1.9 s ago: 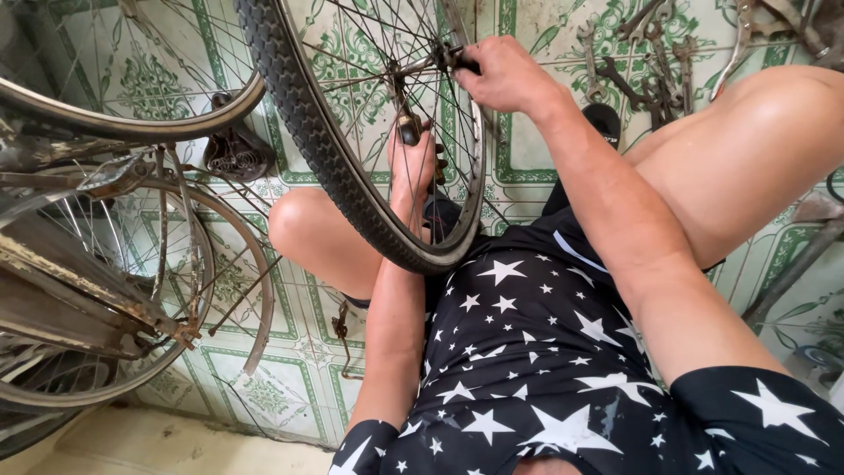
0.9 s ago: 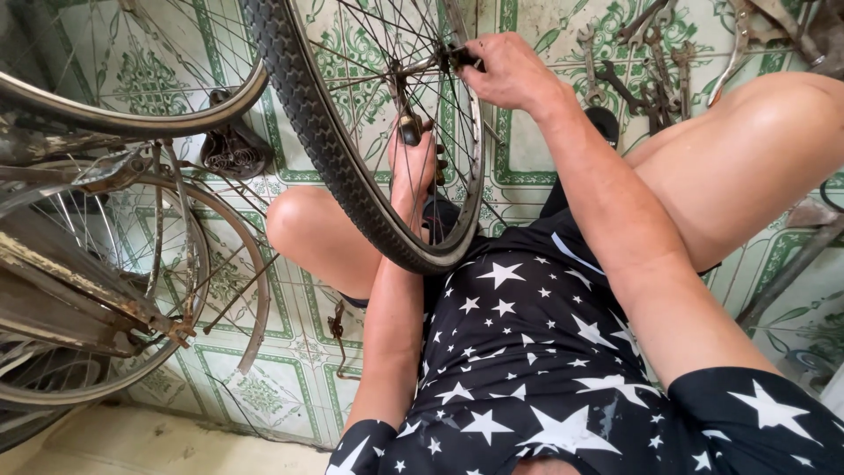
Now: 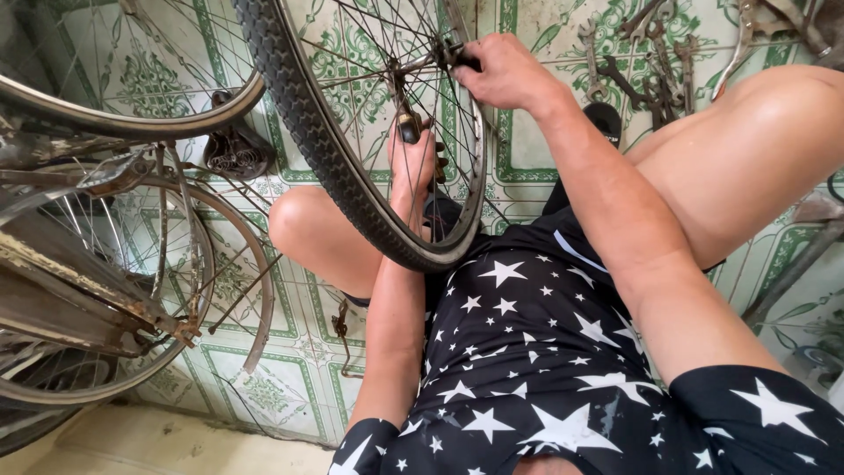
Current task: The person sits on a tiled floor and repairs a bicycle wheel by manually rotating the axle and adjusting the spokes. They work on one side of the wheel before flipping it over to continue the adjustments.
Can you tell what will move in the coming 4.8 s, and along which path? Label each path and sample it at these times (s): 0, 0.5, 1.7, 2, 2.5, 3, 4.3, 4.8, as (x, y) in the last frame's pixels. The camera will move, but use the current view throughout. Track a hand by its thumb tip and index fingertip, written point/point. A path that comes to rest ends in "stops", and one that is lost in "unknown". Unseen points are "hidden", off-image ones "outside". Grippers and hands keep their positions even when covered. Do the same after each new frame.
dark metal wrench: (466, 61) (469, 77) (466, 64) (469, 68) (470, 80) (472, 66) (473, 80) (470, 65)
right hand: (455, 72)/(458, 70) (454, 75)/(460, 86) (461, 73)/(463, 67) (459, 78)/(468, 82) (451, 83)/(454, 92) (466, 78)/(464, 65) (462, 93)/(461, 79) (460, 80)/(460, 61)

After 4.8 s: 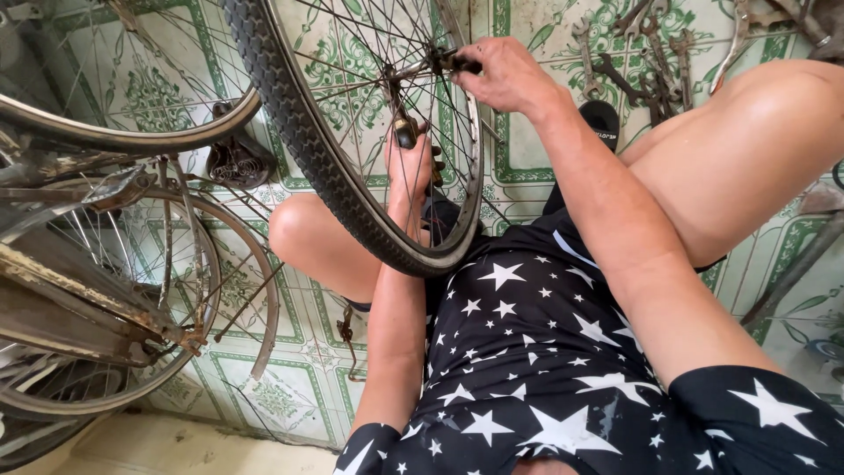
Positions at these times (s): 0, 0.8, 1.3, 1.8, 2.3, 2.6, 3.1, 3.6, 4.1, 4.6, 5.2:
dark metal wrench: (466, 65) (464, 73) (472, 80) (462, 63) (463, 72) (461, 66) (463, 83) (467, 67) (463, 63) (464, 69) (464, 88)
right hand: (456, 80)/(456, 61) (448, 84)/(449, 78) (463, 94)/(463, 82) (458, 76)/(455, 59) (451, 81)/(454, 72) (449, 78)/(449, 64) (446, 88)/(452, 96) (459, 81)/(459, 63) (457, 76)/(454, 61) (452, 85)/(457, 75) (445, 93)/(452, 99)

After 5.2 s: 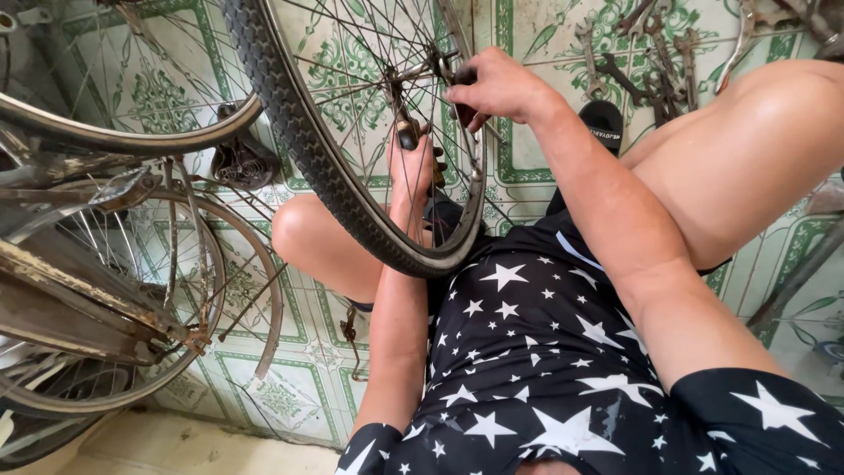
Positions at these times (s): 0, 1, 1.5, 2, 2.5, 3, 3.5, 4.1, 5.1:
dark metal wrench: (464, 87) (462, 63) (464, 70) (467, 74) (470, 60) (466, 59) (469, 75) (478, 73) (463, 58)
right hand: (446, 91)/(452, 98) (456, 76)/(452, 60) (452, 81)/(456, 72) (459, 89)/(456, 82) (464, 71)/(464, 52) (456, 74)/(453, 58) (459, 86)/(461, 73) (469, 88)/(467, 77) (460, 70)/(452, 58)

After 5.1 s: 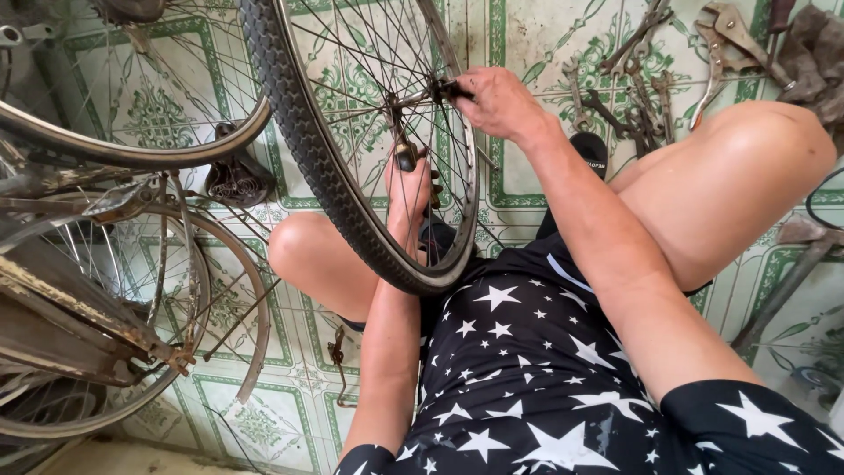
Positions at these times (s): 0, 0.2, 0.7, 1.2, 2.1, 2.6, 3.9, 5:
dark metal wrench: (459, 91) (460, 95) (461, 106) (467, 94) (457, 97) (462, 109) (457, 97) (467, 111)
right hand: (456, 102)/(449, 91) (453, 109)/(449, 95) (446, 117)/(450, 119) (461, 104)/(460, 88) (448, 106)/(450, 97) (451, 120)/(452, 113) (453, 107)/(453, 103) (460, 123)/(462, 115)

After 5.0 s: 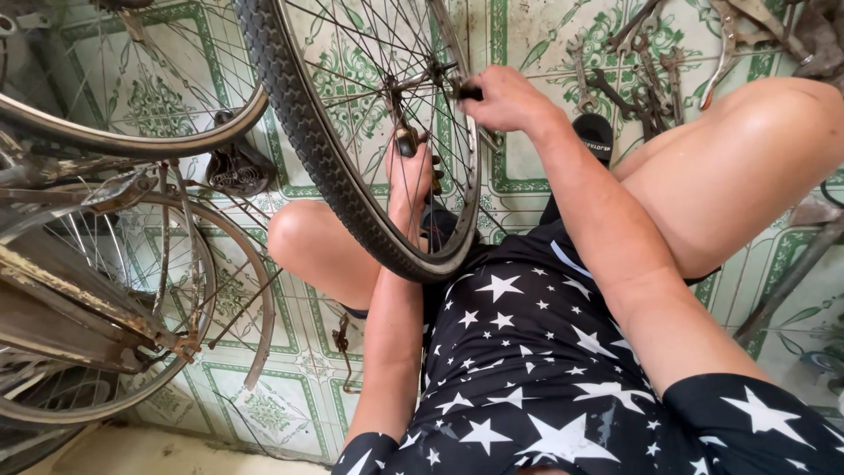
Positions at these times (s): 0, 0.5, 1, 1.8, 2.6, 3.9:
dark metal wrench: (470, 94) (462, 74) (462, 85) (469, 89) (459, 75) (463, 80)
right hand: (463, 107)/(465, 98) (460, 84)/(456, 76) (458, 95)/(462, 93) (461, 100)/(464, 92) (456, 81)/(446, 69) (463, 88)/(466, 85)

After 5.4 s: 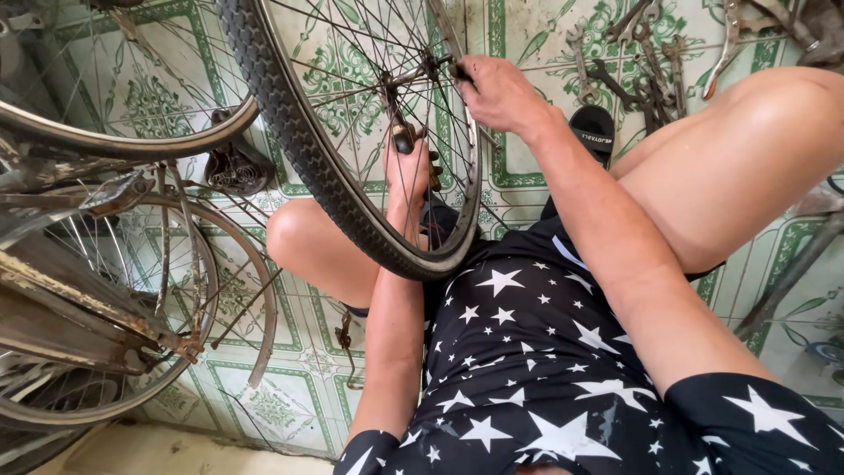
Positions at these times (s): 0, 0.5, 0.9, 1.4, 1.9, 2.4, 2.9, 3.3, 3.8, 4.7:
dark metal wrench: (462, 73) (456, 74) (455, 79) (458, 73) (462, 73) (459, 72) (459, 75) (459, 81) (463, 93) (453, 65)
right hand: (462, 81)/(458, 72) (456, 83)/(458, 78) (449, 83)/(455, 82) (441, 80)/(446, 93) (458, 83)/(459, 75) (453, 80)/(454, 71) (450, 83)/(453, 72) (443, 87)/(451, 92) (447, 97)/(450, 104) (458, 70)/(446, 53)

